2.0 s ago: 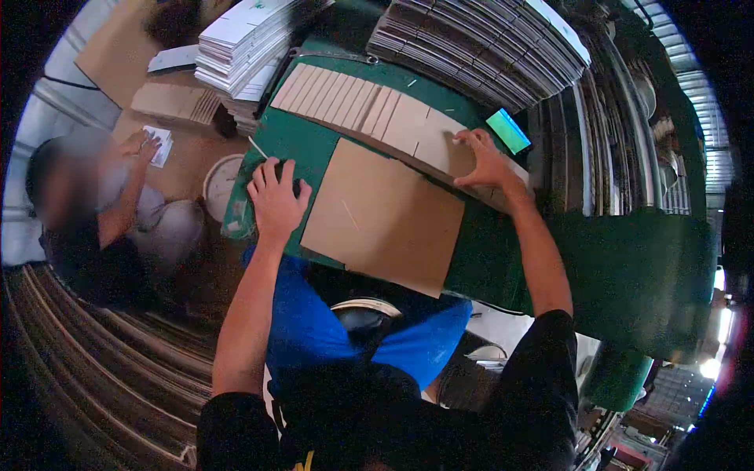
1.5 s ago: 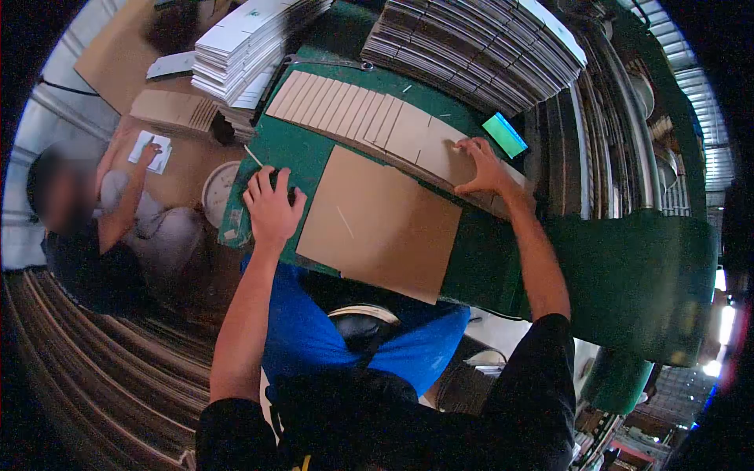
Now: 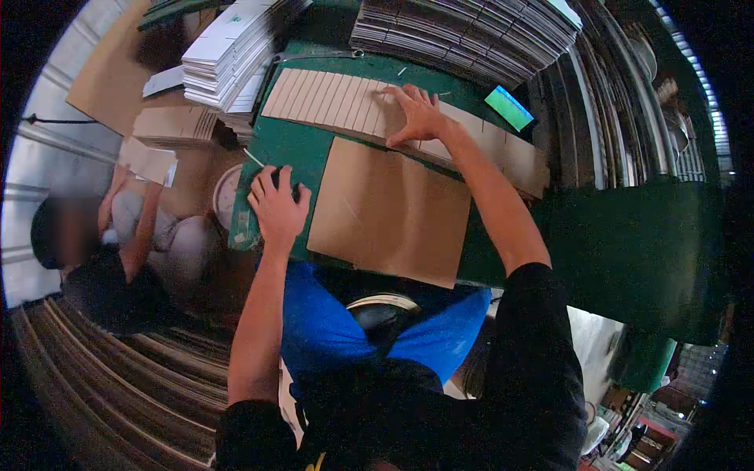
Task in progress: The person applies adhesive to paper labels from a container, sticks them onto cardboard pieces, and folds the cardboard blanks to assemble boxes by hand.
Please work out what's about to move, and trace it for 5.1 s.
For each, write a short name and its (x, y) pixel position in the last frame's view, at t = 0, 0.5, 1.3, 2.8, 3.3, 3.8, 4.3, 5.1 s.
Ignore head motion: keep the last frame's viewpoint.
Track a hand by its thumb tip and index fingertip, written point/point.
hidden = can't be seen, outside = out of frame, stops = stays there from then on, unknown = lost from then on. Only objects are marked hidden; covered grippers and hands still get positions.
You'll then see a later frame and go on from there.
fanned stack of brown cardboard blanks: (398, 118) (400, 115) (411, 124) (418, 130) stops
left hand: (298, 186)/(287, 169) (299, 185)/(287, 168) (300, 187)/(289, 170) (297, 193)/(286, 179) (266, 176)/(260, 163) (265, 176)/(260, 156) (500, 174)/(480, 154) unknown
right hand: (391, 146)/(385, 91) (390, 146)/(397, 92) (412, 156)/(414, 100) (341, 301)/(344, 288) (462, 253)/(467, 252) (459, 256)/(464, 256) (506, 274)/(506, 271) (546, 337)/(544, 334)

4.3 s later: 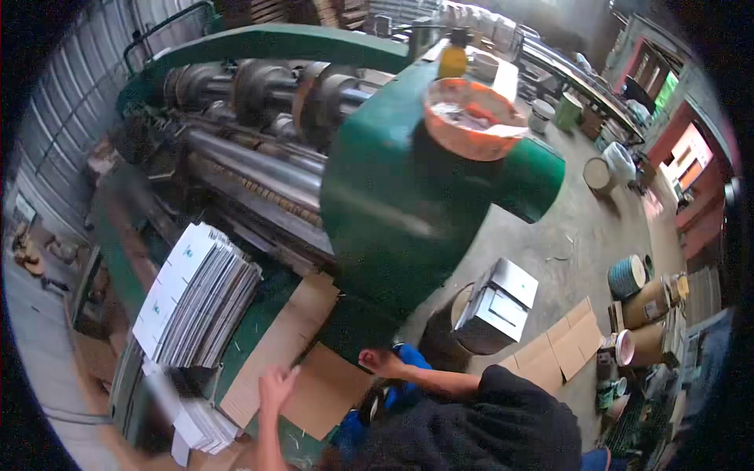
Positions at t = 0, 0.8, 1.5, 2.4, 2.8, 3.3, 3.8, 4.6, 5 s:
white glue spreader card: hidden (494, 98) (502, 108) (467, 97) (470, 111) (431, 75) (211, 385) (247, 382) (251, 380)
left hand: (294, 376)/(284, 378) (493, 88)/(487, 86) (502, 96)/(502, 77) (459, 95)/(457, 83) (459, 104)/(450, 95) (413, 94)/(405, 79) (210, 397)/(201, 398) (241, 388)/(238, 385) (246, 382)/(244, 382)
right hand: (360, 365)/(361, 361) (428, 331)/(429, 328) (411, 334)/(412, 329) (411, 333)/(411, 327) (409, 333)/(409, 327) (399, 340)/(397, 335) (292, 369)/(284, 358) (288, 371)/(260, 354) (290, 372)/(260, 354)

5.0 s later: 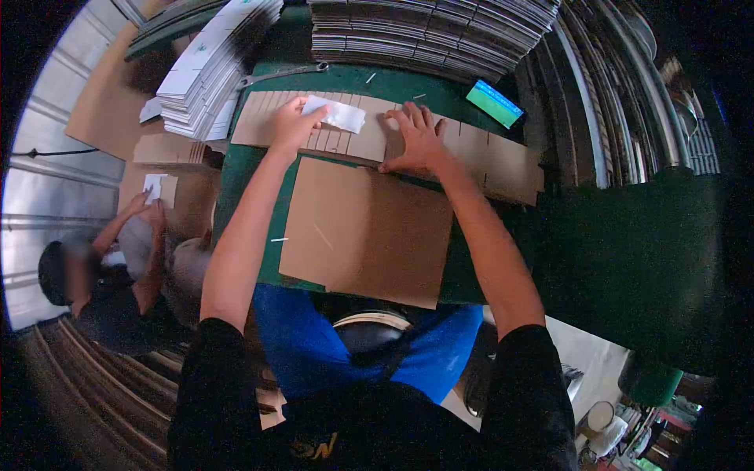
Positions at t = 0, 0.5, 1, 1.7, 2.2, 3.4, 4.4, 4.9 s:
white glue spreader card: (335, 114) (333, 109) (339, 108) (295, 113) (269, 114) (252, 105) (271, 105) (283, 103)
left hand: (327, 105)/(322, 105) (322, 107)/(322, 108) (336, 103)/(332, 104) (293, 105)/(289, 106) (265, 108)/(263, 108) (249, 99)/(243, 100) (265, 102)/(260, 104) (277, 97)/(274, 102)

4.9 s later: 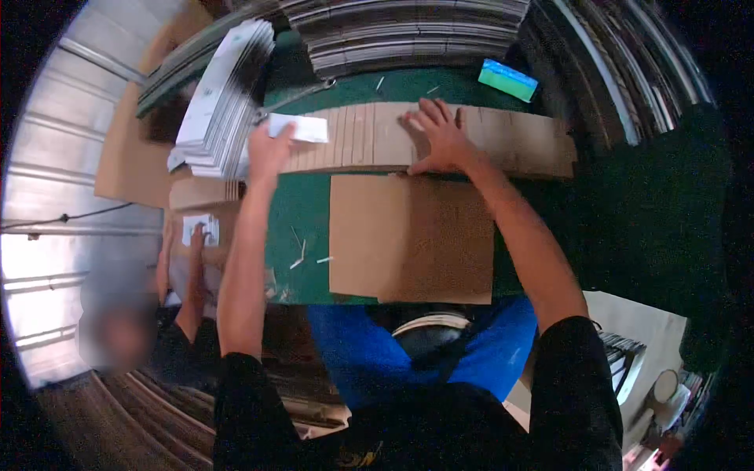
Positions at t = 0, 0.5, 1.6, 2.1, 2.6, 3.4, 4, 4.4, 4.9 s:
white glue spreader card: (298, 128) (321, 130) (268, 134) (281, 129) (288, 138) (266, 142) (231, 136) (454, 287) (571, 391)
left hand: (290, 123)/(289, 129) (321, 125)/(318, 128) (259, 131)/(251, 131) (272, 129)/(267, 128) (277, 135)/(268, 133) (259, 140)/(248, 134) (232, 142)/(225, 134) (447, 304)/(456, 291) (345, 331)/(331, 319)
right hand: (413, 172)/(409, 115) (411, 174)/(405, 114) (412, 174)/(406, 115) (412, 174)/(404, 119) (412, 174)/(407, 118) (414, 171)/(408, 116) (405, 173)/(399, 117) (467, 314)/(455, 322) (565, 419)/(561, 411)

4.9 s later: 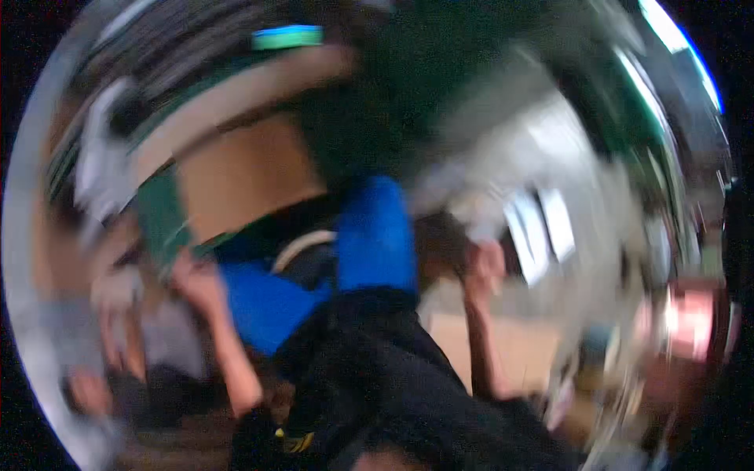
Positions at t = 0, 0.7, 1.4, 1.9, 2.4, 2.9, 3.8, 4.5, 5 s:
white glue spreader card: (418, 200) (574, 261) hidden hidden hidden hidden hidden hidden hidden
brown and white cardboard box blank: (283, 78) (283, 78) (283, 78) (283, 78) (283, 78) (283, 78) (296, 77) (269, 181) (254, 192)
left hand: (209, 258)/(194, 250) (229, 292)/(211, 287) (247, 300)/(226, 285) (249, 300)/(229, 290) (242, 278)/(214, 266) (239, 278)/(212, 267) (236, 277)/(212, 267) (209, 240)/(208, 231) (213, 244)/(212, 248)
right hand: (478, 260)/(471, 258) (577, 267)/(566, 267) unknown

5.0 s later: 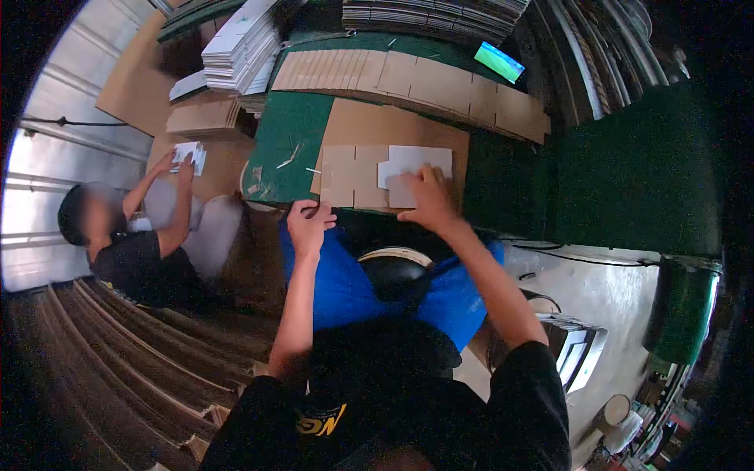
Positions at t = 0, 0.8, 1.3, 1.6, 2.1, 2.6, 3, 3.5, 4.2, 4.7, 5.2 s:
brown and white cardboard box blank: (469, 92) (469, 92) (469, 92) (469, 92) (469, 92) (469, 92) (469, 92) (469, 92) (474, 95) (475, 95) (491, 100)
left hand: (325, 201)/(319, 203) (374, 204)/(387, 150) (375, 205)/(385, 156) (379, 200)/(387, 158) (378, 199)/(385, 155) (379, 199)/(386, 154) (379, 197)/(387, 155) (382, 197)/(382, 161) (377, 198)/(378, 164) stops
right hand: (402, 215)/(405, 180) (404, 211)/(401, 169) (400, 214)/(400, 171) (400, 213)/(395, 165) (399, 222)/(386, 185) (397, 207)/(399, 166) (393, 203)/(387, 169) (526, 128)/(546, 135) (521, 125)/(541, 127) (528, 129)/(531, 147) (551, 163)/(546, 164)

